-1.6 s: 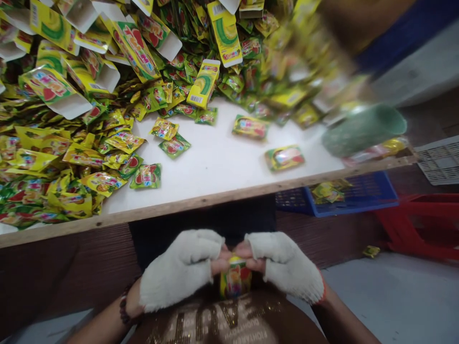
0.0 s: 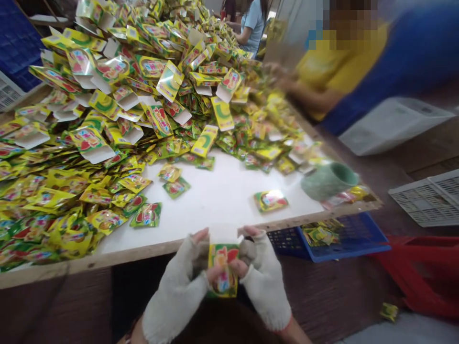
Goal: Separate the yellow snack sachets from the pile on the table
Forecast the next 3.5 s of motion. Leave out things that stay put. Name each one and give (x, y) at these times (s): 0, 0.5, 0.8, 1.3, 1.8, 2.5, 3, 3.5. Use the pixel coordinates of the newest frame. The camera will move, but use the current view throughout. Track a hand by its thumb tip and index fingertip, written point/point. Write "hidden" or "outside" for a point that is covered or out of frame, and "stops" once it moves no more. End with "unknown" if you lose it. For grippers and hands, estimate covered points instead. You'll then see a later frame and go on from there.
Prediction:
yellow watermelon snack box: (223, 268) (219, 296) (221, 299) (221, 301) (298, 248) hidden hidden hidden
yellow watermelon snack box: (270, 201) (270, 201) (270, 201) (270, 201) (270, 201) (262, 243) (218, 288) (220, 306)
left hand: (219, 263)/(212, 233) (215, 276)/(213, 269) (215, 283)/(213, 250) (212, 286)/(219, 269) (237, 242)/(242, 233) (248, 259)/(251, 228) (213, 280)/(216, 273) (216, 281)/(215, 278)
right hand: (232, 257)/(239, 230) (230, 271)/(226, 254) (229, 277)/(223, 275) (231, 287)/(220, 289) (311, 257)/(292, 251) (272, 243)/(263, 222) (230, 284)/(229, 270) (232, 287)/(229, 284)

